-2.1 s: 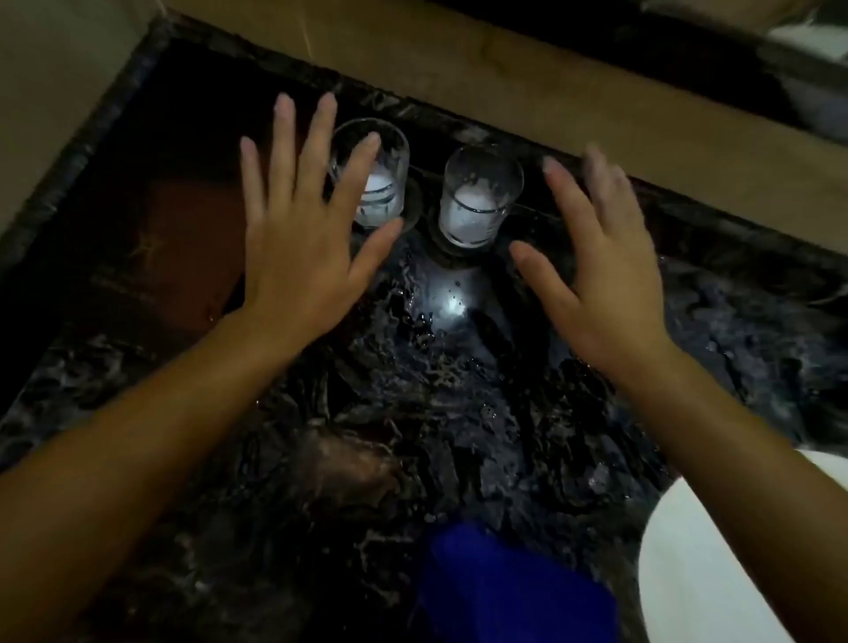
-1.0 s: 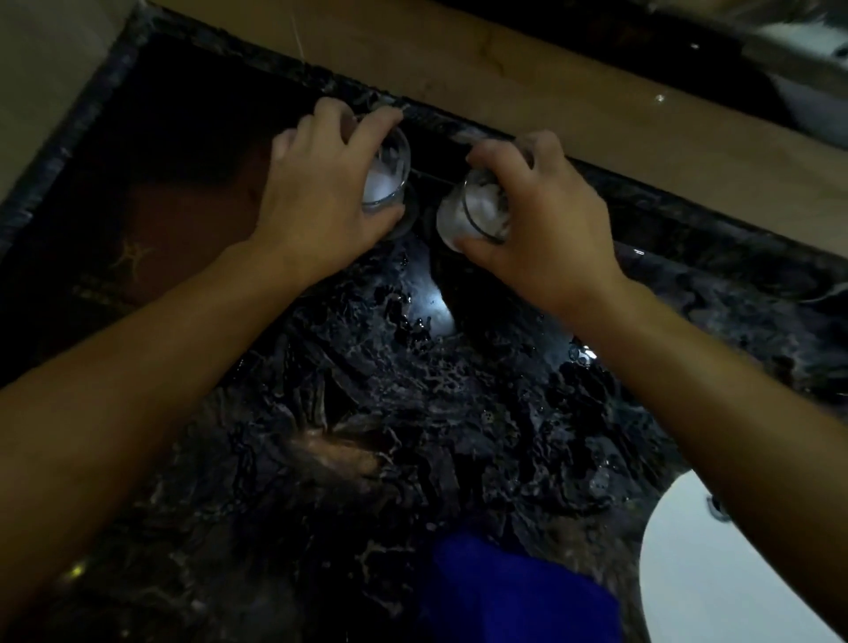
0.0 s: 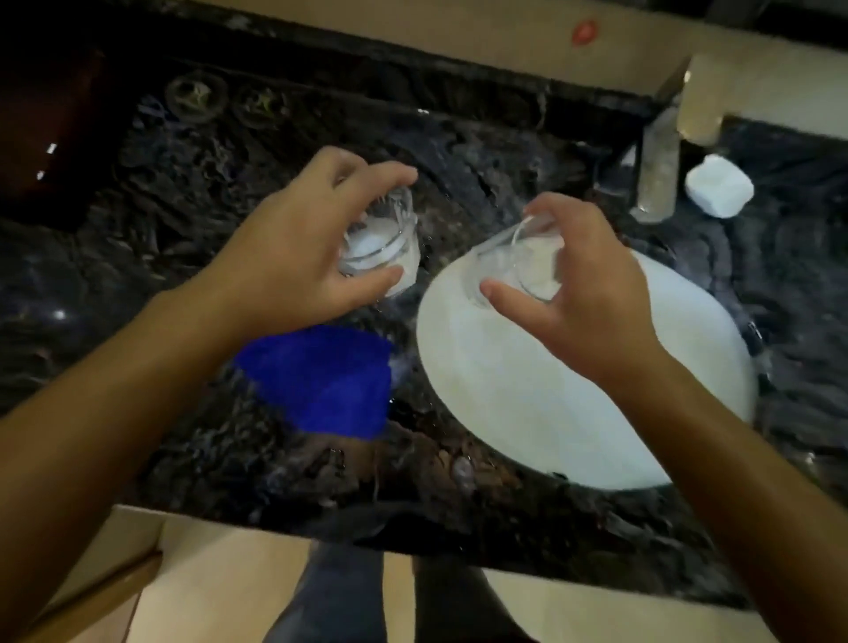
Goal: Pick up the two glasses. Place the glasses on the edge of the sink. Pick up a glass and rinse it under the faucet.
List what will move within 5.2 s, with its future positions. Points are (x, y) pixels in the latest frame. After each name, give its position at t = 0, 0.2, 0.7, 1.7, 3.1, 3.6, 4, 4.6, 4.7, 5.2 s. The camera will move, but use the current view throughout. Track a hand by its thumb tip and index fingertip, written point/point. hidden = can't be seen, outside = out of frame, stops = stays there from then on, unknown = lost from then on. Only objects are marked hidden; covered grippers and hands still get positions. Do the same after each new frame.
clear drinking glass: (380, 241) (448, 317) (559, 467) (562, 536) (551, 519) stops
clear drinking glass: (517, 265) (605, 357) (736, 520) (711, 557) (718, 497) (603, 303) (581, 272) (585, 267) (585, 267) (594, 262)
chrome faucet lever: (704, 99) (704, 99) (704, 99) (704, 99) (704, 99) (704, 99) (704, 99) (688, 93) (699, 77) (689, 78)
left hand: (399, 275)/(406, 175) (469, 360)/(485, 268) (598, 520)/(598, 425) (622, 589)/(596, 497) (755, 540)/(705, 464) (638, 332)/(593, 271) (609, 299)/(579, 245) (608, 293)/(578, 244) (610, 291)/(580, 246) (618, 267)/(584, 243)
right hand: (481, 282)/(528, 207) (577, 372)/(624, 303) (709, 536)/(745, 466) (687, 585)/(704, 510) (764, 536)/(767, 484) (769, 517)/(758, 485) (695, 213)/(743, 153) (688, 134)/(695, 99) (718, 102)/(715, 76) (629, 258)/(610, 248)

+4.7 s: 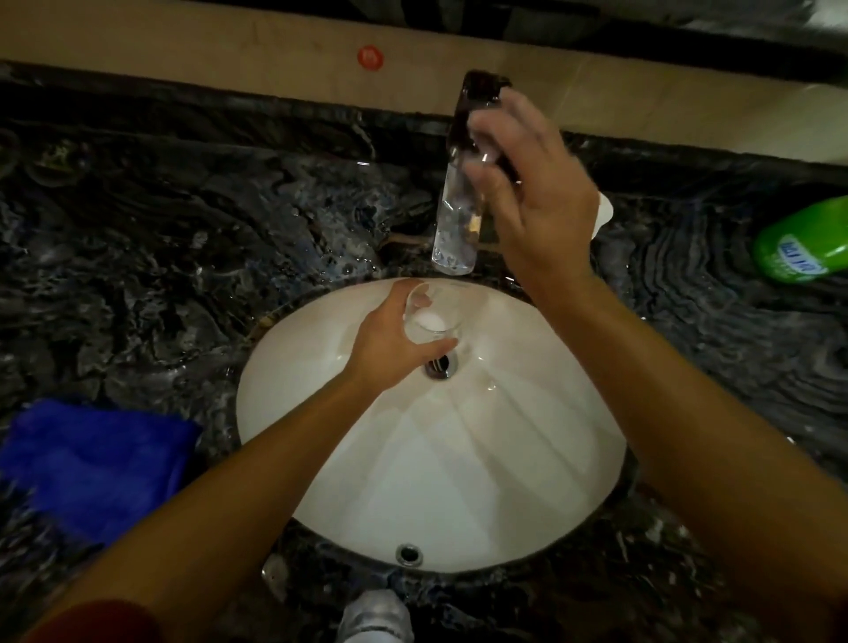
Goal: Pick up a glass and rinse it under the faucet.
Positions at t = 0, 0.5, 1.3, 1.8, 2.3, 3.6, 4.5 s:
clear drinking glass: (431, 314) (431, 313) (432, 330) (431, 337) (432, 322) (422, 338) (441, 332)
left hand: (458, 341)/(428, 289) (455, 318)/(426, 289) (458, 350)/(437, 310) (439, 316)/(445, 316) (438, 289)/(453, 303) (409, 292)/(418, 312) (442, 308)/(438, 304)
right hand: (478, 147)/(486, 112) (467, 306)/(448, 295) (416, 332)/(421, 345) (430, 291)/(425, 312) (435, 312)/(451, 288) (409, 332)/(432, 310) (444, 301)/(427, 316)

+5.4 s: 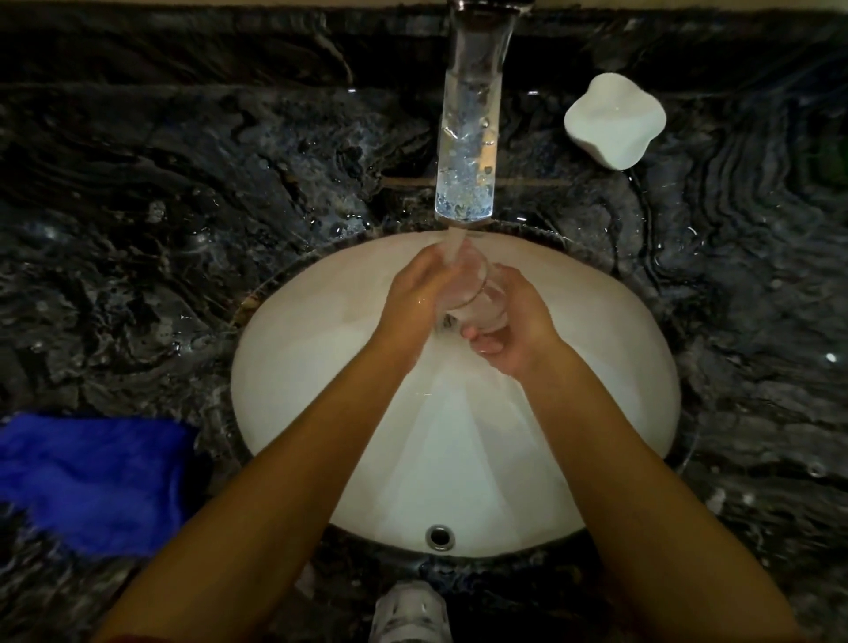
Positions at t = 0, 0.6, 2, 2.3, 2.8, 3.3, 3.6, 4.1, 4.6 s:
clear drinking glass: (473, 294) (451, 291) (435, 284) (435, 286) (434, 288) (432, 283) (434, 308) (446, 288) (444, 309)
left hand: (466, 264)/(470, 257) (427, 296)/(439, 292) (416, 260)/(446, 280) (416, 256)/(439, 277) (433, 274)/(444, 279) (405, 259)/(425, 277) (426, 288)/(437, 304) (413, 247)/(424, 258) (434, 273)/(440, 298)
right hand: (489, 271)/(463, 283) (436, 274)/(469, 254) (434, 315)/(427, 281) (431, 318)/(419, 302) (431, 259)/(437, 302) (430, 246)/(417, 279) (422, 329)/(424, 322) (454, 256)/(423, 279) (417, 278)/(429, 260)

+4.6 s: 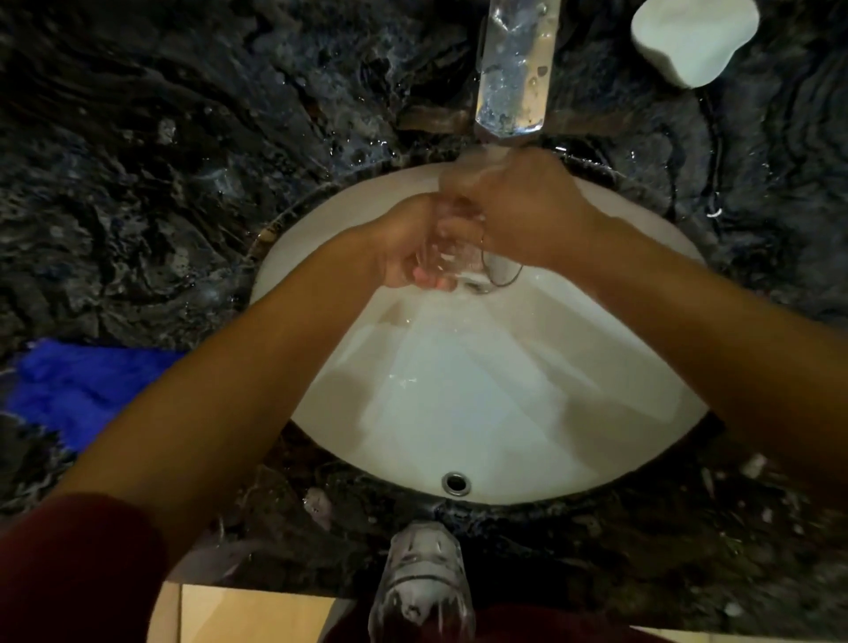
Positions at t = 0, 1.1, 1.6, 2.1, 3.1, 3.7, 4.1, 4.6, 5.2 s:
clear drinking glass: (472, 252) (482, 233) (476, 227) (486, 210) (476, 224) (472, 219) (455, 220) (485, 238) (481, 217)
left hand: (463, 213)/(468, 239) (468, 181)/(473, 190) (459, 206)/(482, 208) (439, 186)/(464, 191) (427, 174)/(451, 195) (450, 166)/(464, 196) (437, 178)/(467, 203) (476, 216)/(472, 204) (459, 207)/(484, 222)
right hand: (445, 215)/(459, 197) (479, 233)/(474, 239) (466, 202)/(465, 191) (465, 237)/(479, 249) (454, 224)/(451, 255) (506, 189)/(488, 188) (473, 221)/(469, 216) (485, 207)/(466, 215) (470, 208)/(469, 233)

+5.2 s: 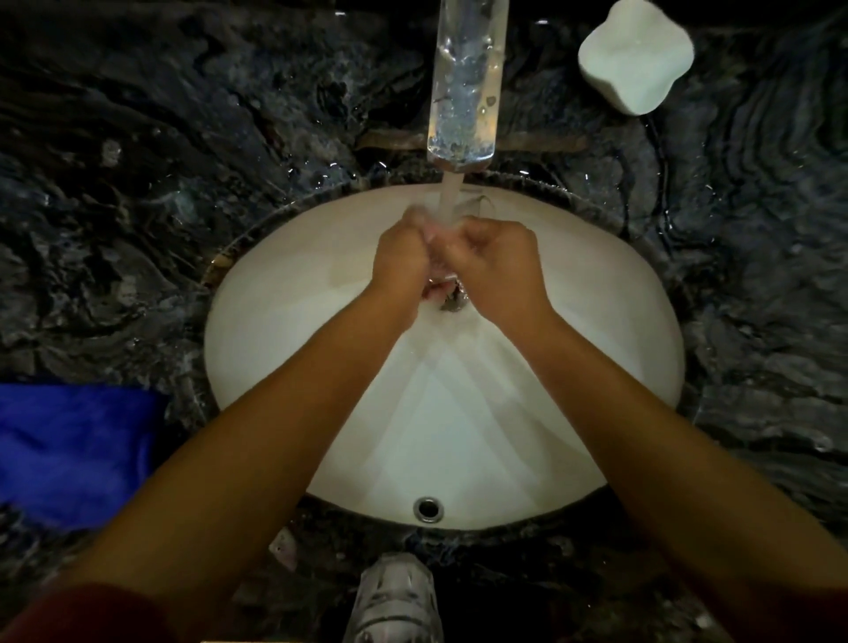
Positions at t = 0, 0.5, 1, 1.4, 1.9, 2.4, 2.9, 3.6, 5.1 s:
clear drinking glass: (445, 239) (451, 243) (447, 243) (453, 239) (443, 238) (459, 250) (442, 241) (442, 261) (411, 286)
left hand: (424, 229)/(449, 244) (432, 227)/(457, 242) (458, 233)/(441, 204) (423, 203)/(436, 211) (417, 206)/(433, 204) (451, 193)/(460, 202) (431, 182)/(459, 219) (441, 212)/(464, 224) (445, 262)/(426, 276)
right hand: (433, 230)/(434, 255) (454, 242)/(479, 219) (452, 222)/(433, 274) (488, 208)/(454, 242) (473, 172)/(434, 239) (476, 185)/(422, 237) (446, 227)/(449, 195) (449, 247)/(426, 219) (561, 140)/outside

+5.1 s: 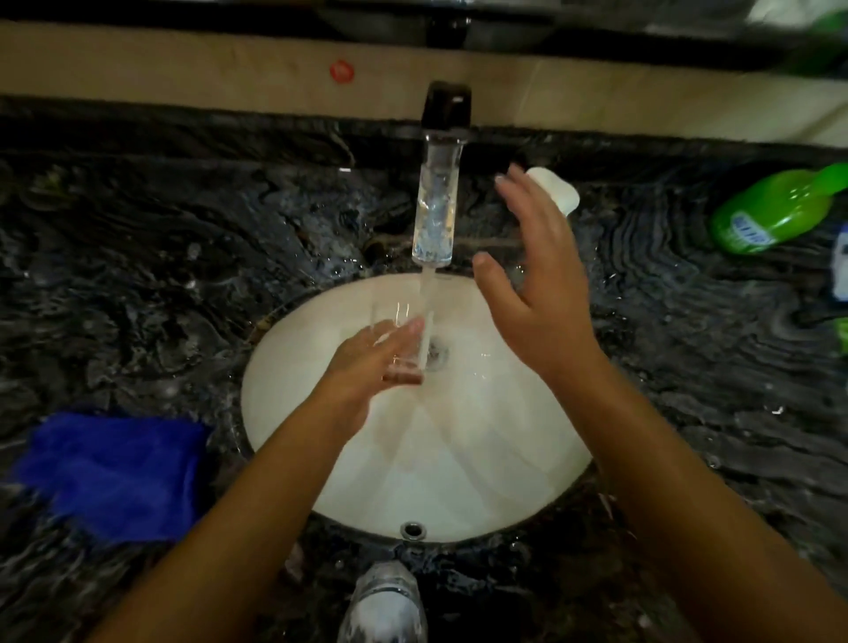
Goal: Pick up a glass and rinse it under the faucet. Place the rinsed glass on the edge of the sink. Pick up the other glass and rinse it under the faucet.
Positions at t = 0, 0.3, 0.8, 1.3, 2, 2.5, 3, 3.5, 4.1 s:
clear drinking glass: (400, 337) (385, 345) (302, 384) (237, 486) (193, 636) (199, 635) (207, 621) stops
chrome faucet lever: (447, 109) (445, 106) (442, 136) stops
left hand: (423, 322)/(410, 334) (415, 364)/(378, 321) (343, 429)/(297, 345) (290, 526)/(225, 449) outside/(157, 614) outside/(162, 615) outside/(139, 623) outside/(372, 595) outside/(382, 571)
right hand: (481, 253)/(495, 190) (436, 211)/(456, 119) (418, 273)/(439, 181) (465, 434)/(472, 366) (532, 547)/(526, 496) (531, 545)/(528, 494) (532, 540)/(531, 498) (533, 539)/(531, 499) (533, 540)/(533, 509)

